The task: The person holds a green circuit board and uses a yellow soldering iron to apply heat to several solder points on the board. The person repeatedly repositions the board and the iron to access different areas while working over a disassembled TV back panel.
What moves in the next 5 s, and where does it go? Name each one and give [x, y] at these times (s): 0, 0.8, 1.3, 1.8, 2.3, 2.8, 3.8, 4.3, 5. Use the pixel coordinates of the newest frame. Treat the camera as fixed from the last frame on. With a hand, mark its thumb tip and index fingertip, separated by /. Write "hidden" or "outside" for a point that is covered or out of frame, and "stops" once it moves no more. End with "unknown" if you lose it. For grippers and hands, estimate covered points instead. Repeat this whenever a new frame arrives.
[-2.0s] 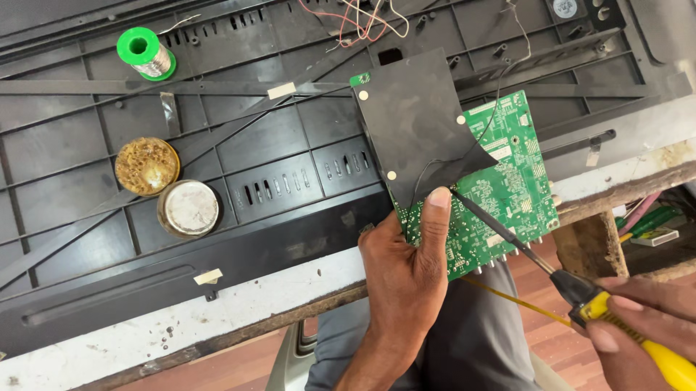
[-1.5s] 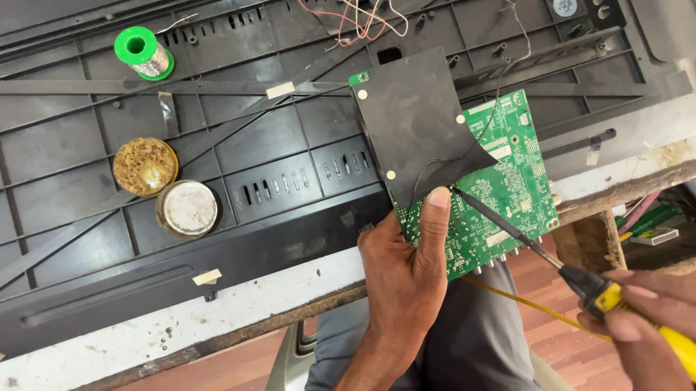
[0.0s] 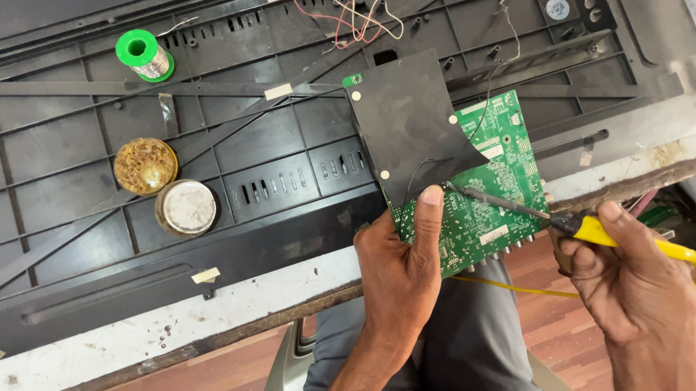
yellow soldering iron: [582, 227] [597, 261] [593, 285] [552, 315] [550, 313] [554, 312] [557, 314] [557, 312] [564, 313]
right hand: [612, 211]/[589, 218] [642, 274]/[622, 269] [615, 306]/[624, 296] [594, 308]/[609, 302] [591, 306]/[607, 300] [595, 307]/[613, 301] [591, 307]/[608, 300] stops

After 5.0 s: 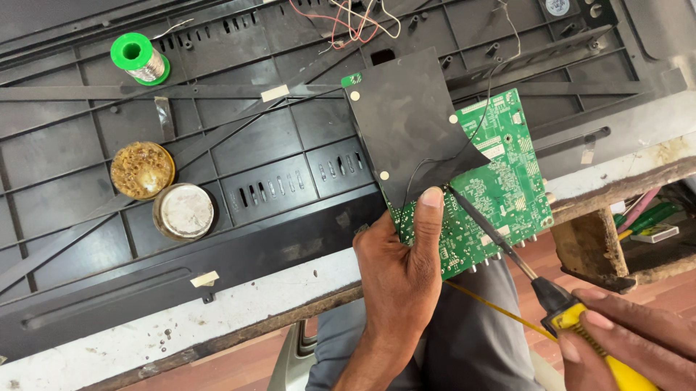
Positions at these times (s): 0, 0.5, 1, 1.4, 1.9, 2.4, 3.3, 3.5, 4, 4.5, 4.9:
yellow soldering iron: [563, 312] [565, 311] [562, 310] [558, 311] [557, 313] [557, 314] [562, 307] [566, 295] [577, 279] [590, 279] [589, 286]
right hand: [587, 305]/[606, 297] [586, 304]/[607, 297] [585, 304]/[605, 297] [584, 305]/[604, 297] [580, 304]/[601, 296] [575, 304]/[597, 296] [575, 301]/[598, 291] [575, 300]/[598, 287] [589, 302]/[611, 279] [602, 300]/[623, 289] [599, 309]/[621, 291]

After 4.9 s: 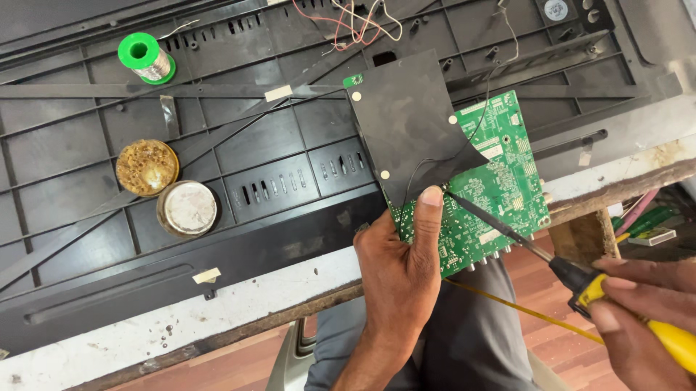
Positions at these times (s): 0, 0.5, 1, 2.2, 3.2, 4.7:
green circuit board with black insulating sheet: [447, 165] [448, 176] [463, 197] [617, 76] [649, 58] [528, 138]
yellow soldering iron: [585, 287] outside [560, 288] outside outside [588, 254]
left hand: [434, 195]/[441, 241] [435, 200]/[443, 241] [455, 231]/[477, 242] [564, 110]/[554, 82] [594, 110]/[589, 89] [532, 186]/[513, 125]
right hand: [596, 310]/[617, 292] [584, 348]/[635, 330] [468, 297]/[546, 310] outside outside [569, 307]/[641, 272]

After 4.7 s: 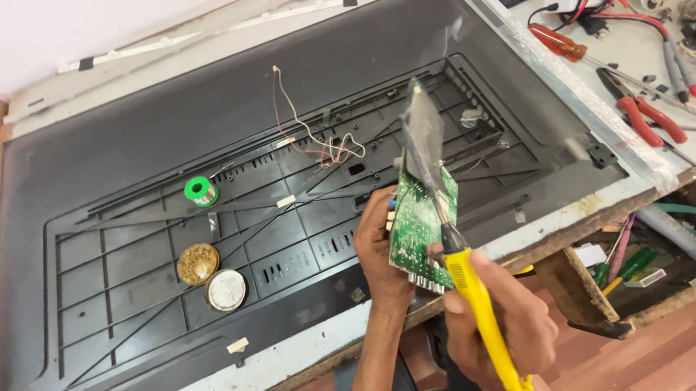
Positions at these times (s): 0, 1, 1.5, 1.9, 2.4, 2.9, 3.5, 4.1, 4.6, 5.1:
yellow soldering iron: [457, 255] [557, 245] [552, 237] [552, 237] [551, 233] [549, 244] stops
left hand: [436, 228]/[415, 196] [422, 211]/[416, 201] [425, 213]/[418, 199] [424, 212]/[417, 200] [425, 214]/[417, 199] [414, 211]/[408, 192] [416, 215]/[407, 193] stops
right hand: [457, 289]/[485, 259] [597, 257]/[569, 234] [593, 248]/[564, 226] [592, 248]/[563, 225] [589, 240]/[559, 221] [581, 257]/[561, 232] [584, 251]/[561, 226] [584, 249]/[562, 224] stops

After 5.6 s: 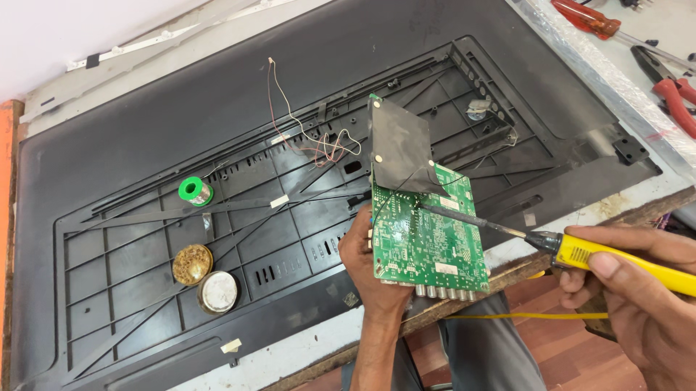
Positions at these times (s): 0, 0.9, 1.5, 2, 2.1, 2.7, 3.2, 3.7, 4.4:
yellow soldering iron: [563, 248] [553, 227] [568, 241] [571, 249] [571, 251] [572, 255] [574, 252] [576, 243] [554, 228]
right hand: [607, 255]/[579, 229] [596, 217]/[559, 222] [617, 247]/[584, 230] [616, 265]/[588, 234] [614, 267]/[587, 236] [613, 272]/[593, 242] [620, 271]/[594, 240] [624, 247]/[589, 230] [587, 214]/[561, 228]

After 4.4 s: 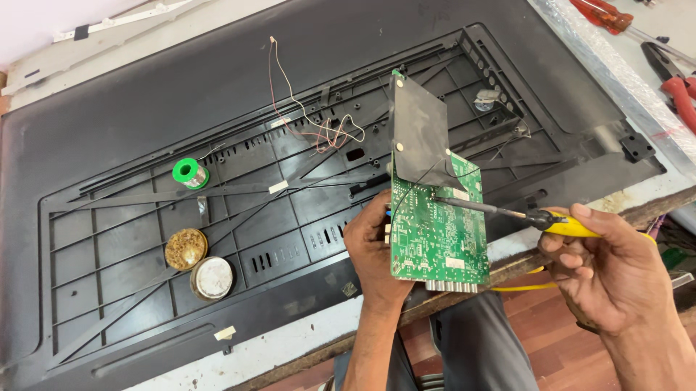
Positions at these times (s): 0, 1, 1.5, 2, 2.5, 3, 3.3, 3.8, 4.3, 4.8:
yellow soldering iron: [555, 223] [580, 244] [577, 252] [578, 262] [579, 263] [580, 257] stops
right hand: [589, 210]/[561, 223] [622, 255]/[596, 236] [618, 264]/[596, 243] [609, 275]/[600, 249] [612, 277]/[604, 252] [618, 275]/[606, 248] [619, 273]/[603, 247] [623, 269]/[603, 242] stops

